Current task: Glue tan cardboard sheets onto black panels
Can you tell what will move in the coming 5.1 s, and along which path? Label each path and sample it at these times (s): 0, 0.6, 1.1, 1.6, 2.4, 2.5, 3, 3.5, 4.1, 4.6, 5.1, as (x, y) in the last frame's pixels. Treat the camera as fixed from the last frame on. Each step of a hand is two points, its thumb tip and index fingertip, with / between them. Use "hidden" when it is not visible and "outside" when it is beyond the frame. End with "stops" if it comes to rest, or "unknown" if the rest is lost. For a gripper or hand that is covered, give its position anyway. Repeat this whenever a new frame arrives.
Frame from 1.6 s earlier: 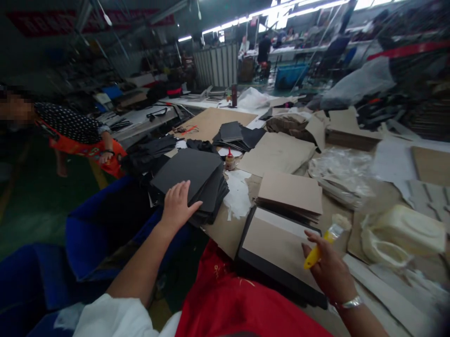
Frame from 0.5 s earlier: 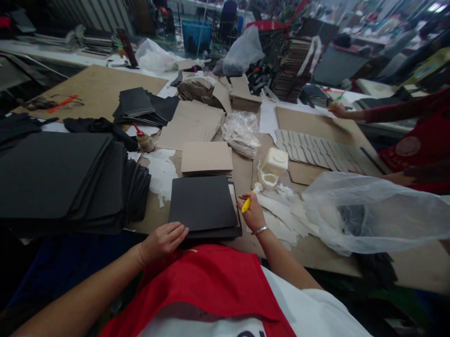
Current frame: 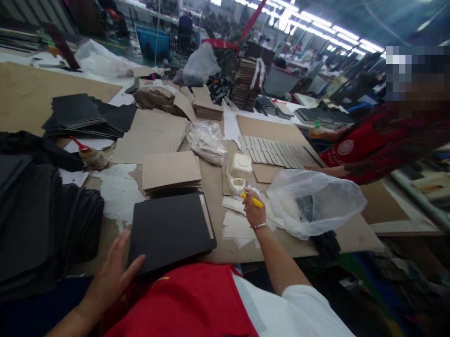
yellow-handled glue brush: (234, 197) (246, 188) (256, 185) (205, 157) (200, 144) (203, 148) (223, 162) (197, 166) (229, 203) (217, 214) (215, 213)
black panel: (171, 231) (176, 228) (180, 249) stops
tan cardboard sheet: (171, 169) (171, 169) (171, 169) (171, 169) (171, 169) (171, 169) (174, 164) (138, 131) (180, 203) (177, 220) (174, 219)
left hand: (142, 254)/(138, 232) (153, 230)/(141, 209) (171, 214)/(166, 197) (191, 187)/(183, 176) (185, 184)/(184, 177) (182, 181)/(181, 175) (180, 180)/(178, 174) (129, 154)/(125, 153) (135, 222)/(137, 225) (140, 237)/(138, 247) (143, 238)/(138, 248)

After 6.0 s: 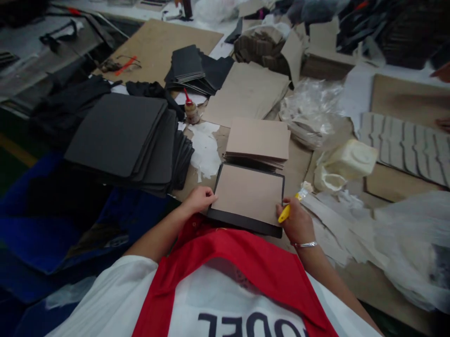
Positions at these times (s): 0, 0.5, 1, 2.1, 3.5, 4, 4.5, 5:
yellow-handled glue brush: (292, 204) (291, 204) (309, 201) (368, 223) (304, 199) (293, 174) (291, 173) (268, 181)
pale paper strip: hidden hidden hidden hidden (256, 194) (250, 176) stops
left hand: (216, 198)/(211, 203) (215, 199)/(211, 203) (219, 197)/(217, 193) (242, 209)/(243, 203) (238, 185)/(235, 186) (228, 171)/(224, 177) (228, 170)/(223, 177) (239, 188)/(240, 174)
right hand: (278, 207)/(282, 202) (277, 208)/(281, 203) (293, 198)/(299, 190) (351, 212)/(342, 202) (288, 201)/(293, 196) (276, 178)/(280, 173) (275, 177)/(280, 172) (264, 188)/(259, 184)

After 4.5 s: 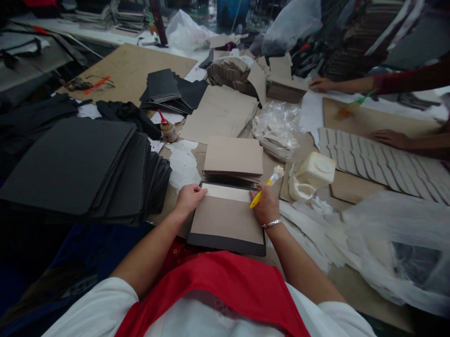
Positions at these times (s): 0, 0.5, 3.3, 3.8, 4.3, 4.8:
yellow-handled glue brush: (266, 187) (245, 197) (290, 224) (276, 195) (232, 206) (227, 188)
black panel: (70, 164) (70, 164) (234, 228) (228, 221) stops
left hand: (206, 189)/(201, 197) (218, 207)/(218, 192) (196, 256)/(203, 249) (204, 253)/(207, 241) (212, 254)/(217, 247) (223, 253)/(229, 246)
right hand: (251, 192)/(256, 186) (242, 205)/(237, 201) (273, 222)/(279, 217) (261, 200)/(265, 192) (222, 204)/(224, 204) (222, 185)/(223, 187)

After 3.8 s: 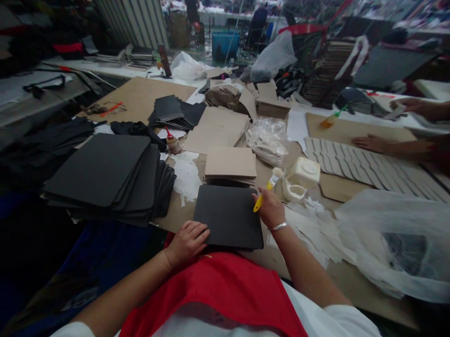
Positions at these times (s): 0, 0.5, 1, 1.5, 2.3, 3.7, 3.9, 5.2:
yellow-handled glue brush: (267, 190) (230, 197) (226, 185) (276, 224) (228, 140) (284, 176) (275, 178) (263, 209)
black panel: (228, 216) (228, 239) stops
tan cardboard sheet: (231, 162) (231, 162) (231, 162) (231, 162) (231, 162) (226, 132) (232, 146) (223, 208)
left hand: (207, 243)/(210, 233) (215, 245)/(219, 240) (224, 244)/(230, 238) (226, 245)/(232, 234) (245, 183)/(242, 174) (223, 143)/(221, 140) (226, 162)/(220, 152) (200, 207)/(195, 215)
right hand: (255, 195)/(258, 189) (222, 195)/(224, 197) (221, 183)/(222, 185) (269, 217)/(268, 223) (221, 141)/(222, 146) (275, 174)/(275, 173) (261, 180)/(265, 179) (256, 213)/(257, 211)

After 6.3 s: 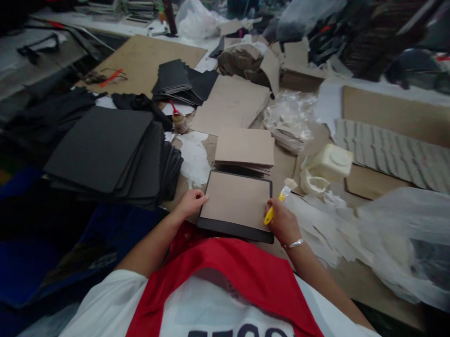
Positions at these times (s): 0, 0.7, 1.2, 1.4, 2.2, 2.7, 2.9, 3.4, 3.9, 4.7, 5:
yellow-handled glue brush: (280, 201) (274, 199) (254, 179) (234, 175) (309, 221) (307, 218) (288, 216) (280, 187) (273, 177) (262, 188) (278, 188)
pale paper strip: hidden hidden hidden hidden (290, 206) (273, 197) (254, 203) (237, 186) (235, 182) (242, 180) (237, 173)
left hand: (207, 197)/(200, 203) (204, 198)/(198, 204) (231, 218)/(233, 209) (231, 218)/(233, 208) (232, 217)/(232, 208) (264, 221)/(260, 188) (264, 210)/(259, 199) (220, 181)/(216, 187) (216, 177)/(209, 182) (227, 201)/(222, 182) (135, 178)/(124, 159)
right hand: (265, 207)/(266, 204) (262, 209)/(263, 206) (251, 173)/(248, 175) (230, 170)/(231, 173) (299, 223)/(302, 217) (293, 220)/(291, 216) (275, 225)/(274, 219) (265, 190)/(266, 185) (258, 184)/(261, 176) (255, 198)/(248, 190) (261, 200)/(260, 189)

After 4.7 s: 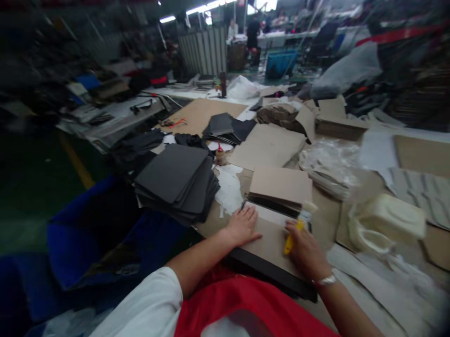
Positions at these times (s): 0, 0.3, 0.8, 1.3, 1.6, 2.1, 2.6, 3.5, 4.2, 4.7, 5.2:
yellow-handled glue brush: (298, 228) (317, 232) (318, 233) (316, 225) (232, 167) (194, 149) (200, 149) (200, 150) (203, 150) (198, 142) (212, 165)
pale paper strip: (273, 216) (268, 208) (268, 208) (268, 208) (268, 208) (268, 208) (268, 208) (268, 208) (268, 208) (268, 208) hidden
stack of black panels: (174, 176) (174, 176) (174, 176) (174, 176) (170, 178) (172, 176) (171, 169) (173, 174) (172, 166) (164, 169) (173, 167)
left hand: (259, 234)/(255, 214) (196, 196)/(191, 182) (179, 188)/(174, 178) (186, 189)/(181, 170) (149, 194)/(137, 185) (137, 207)/(134, 204) (133, 186)/(134, 178) (150, 196)/(146, 192) (131, 181)/(137, 189) (135, 181)/(139, 179) (138, 158)/(138, 158)
right hand: (290, 238)/(282, 227) (298, 242)/(296, 228) (296, 242)/(297, 228) (295, 230)/(295, 219) (215, 185)/(218, 172) (184, 154)/(193, 147) (187, 154)/(197, 148) (187, 157)/(197, 151) (192, 154)/(199, 151) (184, 150)/(193, 145) (195, 176)/(204, 168)

